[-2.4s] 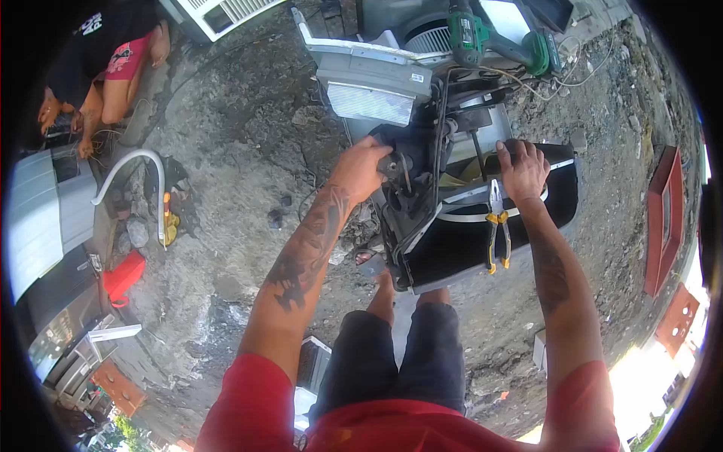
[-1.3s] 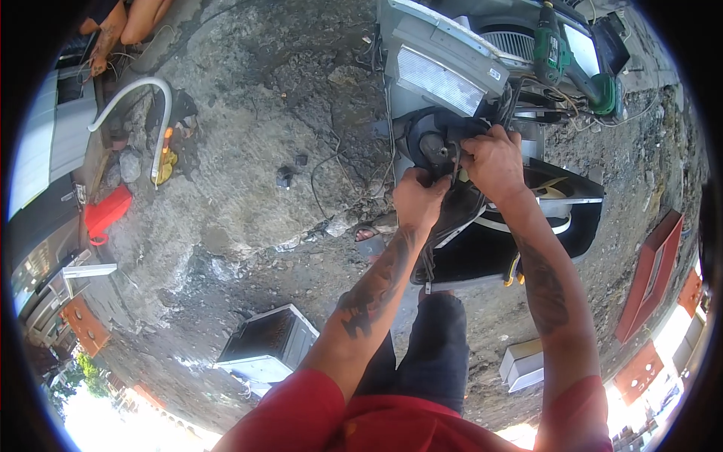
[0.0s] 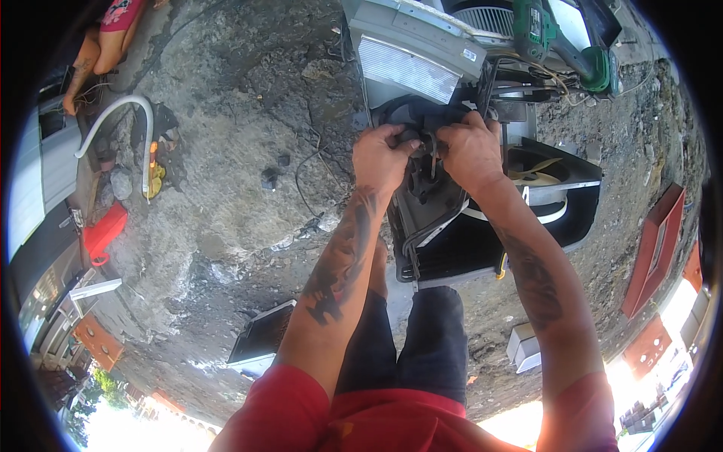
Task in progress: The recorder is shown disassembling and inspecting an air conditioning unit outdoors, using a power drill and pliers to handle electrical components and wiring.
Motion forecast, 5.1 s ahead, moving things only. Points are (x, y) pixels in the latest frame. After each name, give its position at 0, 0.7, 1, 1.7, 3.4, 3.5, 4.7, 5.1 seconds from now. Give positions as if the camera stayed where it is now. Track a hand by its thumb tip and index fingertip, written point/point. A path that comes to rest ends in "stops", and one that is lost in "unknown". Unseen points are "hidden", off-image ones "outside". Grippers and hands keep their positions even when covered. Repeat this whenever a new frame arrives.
left hand: (413, 145)/(398, 131) (415, 146)/(402, 129) (369, 194)/(358, 190) (365, 334)/(375, 335) (297, 276)/(293, 274) (338, 240)/(333, 237) (412, 156)/(416, 145) (410, 154)/(416, 146)
right hand: (440, 151)/(440, 141) (443, 146)/(442, 141) (457, 148)/(458, 140) (421, 324)/(411, 317) (413, 342)/(419, 333) (419, 337)/(426, 327) (468, 307)/(473, 295) (461, 314)/(466, 303)

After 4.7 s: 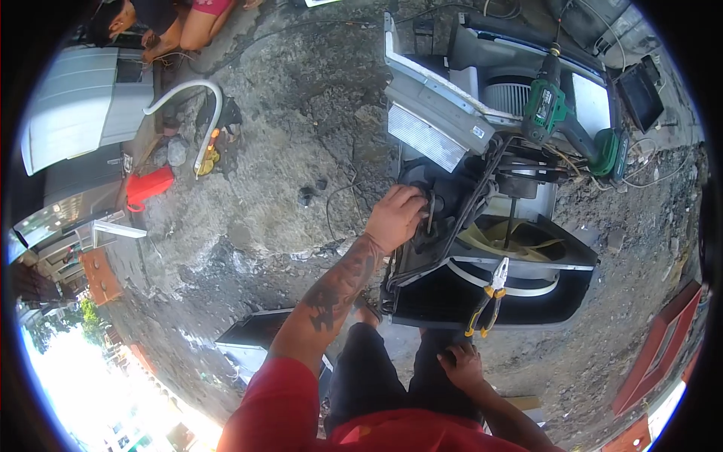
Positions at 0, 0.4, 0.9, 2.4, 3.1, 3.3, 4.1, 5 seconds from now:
metal T-handle socket wrench: hidden hidden hidden hidden hidden hidden (208, 102) (249, 333)
left hand: (420, 211)/(425, 203) (420, 209)/(426, 204) (339, 302)/(334, 298) (234, 359)/(242, 353) (209, 302)/(216, 303) (270, 347)/(273, 343) (260, 318)/(263, 320) (210, 318)/(210, 319)
right hand: (440, 359)/(449, 349) (431, 362)/(440, 354) (438, 213)/(440, 205) (376, 323)/(388, 318) (268, 168)/(277, 171) (239, 131)/(248, 129) (210, 108)/(215, 104) (255, 353)/(281, 361)

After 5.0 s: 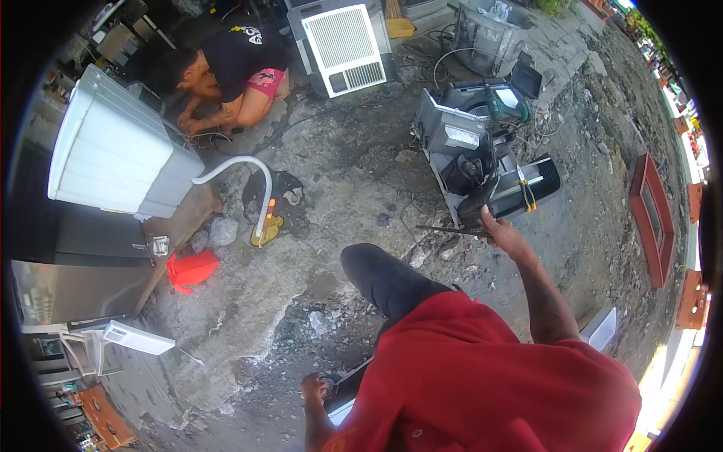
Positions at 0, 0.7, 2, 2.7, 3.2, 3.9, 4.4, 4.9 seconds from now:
metal T-handle socket wrench: (456, 231) (496, 153) (491, 158) (500, 154) (492, 144) (494, 135) (494, 140) (498, 135)
left hand: (319, 376)/(320, 376) (381, 392)/(381, 391) (398, 296)/(395, 297) (492, 155)/(487, 155) (493, 145)/(488, 145) (495, 144)/(489, 144) (496, 149)/(491, 147) (492, 150)/(485, 147)
right hand: (479, 213)/(482, 236) (499, 155)/(503, 151) (478, 147)/(479, 153) (516, 157)/(505, 148) (504, 131)/(486, 139) (509, 132)/(499, 120) (517, 129)/(498, 136) (498, 113)/(520, 122)

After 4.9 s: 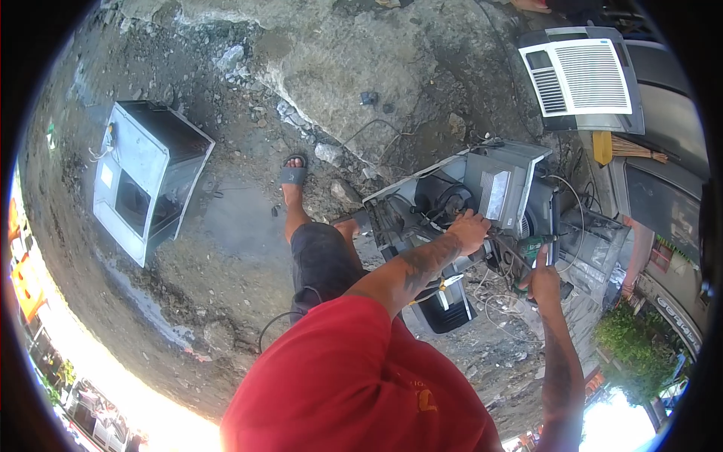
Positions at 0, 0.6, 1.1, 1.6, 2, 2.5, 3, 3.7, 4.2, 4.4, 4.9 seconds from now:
right hand: (539, 247)/(525, 279) (517, 256)/(525, 260) (528, 274)/(505, 259) (537, 256)/(535, 269) (531, 262)/(514, 283) (532, 254)/(515, 275) (525, 253)/(508, 273) (515, 253)/(525, 253) (513, 262)/(524, 262) (521, 260)/(517, 271) (525, 255)/(516, 277)

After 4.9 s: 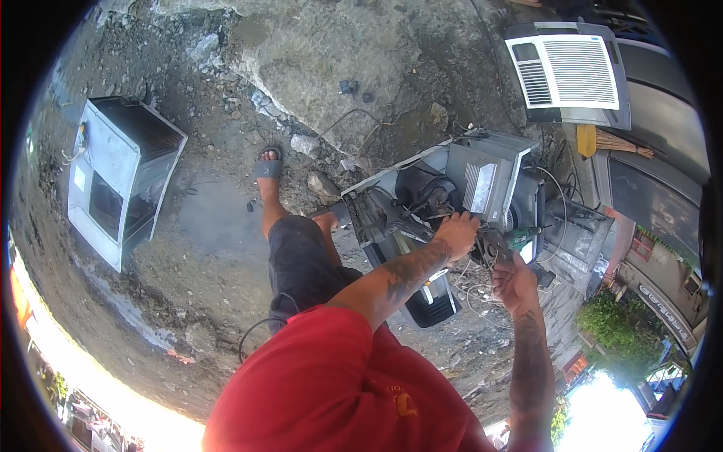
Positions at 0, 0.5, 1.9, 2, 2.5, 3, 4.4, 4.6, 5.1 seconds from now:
right hand: (514, 252)/(505, 273) (512, 248)/(501, 268) (493, 268)/(511, 273) (492, 264)/(511, 268) (494, 269)/(512, 269) (508, 264)/(519, 263) (512, 256)/(499, 271) (505, 263)/(512, 261) (521, 247)/(498, 257)

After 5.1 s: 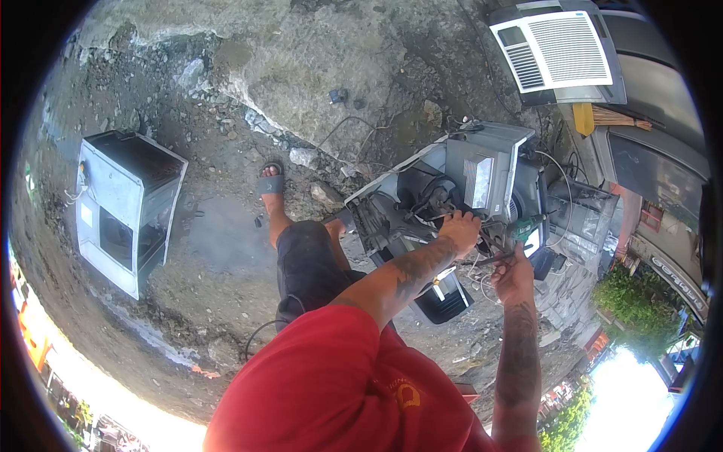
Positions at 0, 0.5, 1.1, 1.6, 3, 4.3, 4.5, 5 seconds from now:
metal T-handle socket wrench: (493, 257) (468, 206) (283, 75) (269, 76) stops
left hand: (472, 235)/(473, 226) (467, 210)/(464, 204) (279, 88)/(271, 90) (262, 133)/(265, 136) (316, 212)/(317, 209) (348, 175)/(343, 174) (350, 180)/(351, 175) (370, 167)/(373, 157)
right hand: (523, 241)/(501, 253) (530, 267)/(521, 269) (290, 248)/(276, 227) (299, 280)/(300, 279) (352, 254)/(365, 215) (387, 215)/(389, 218) (382, 215)/(385, 219) (384, 210)/(386, 217)

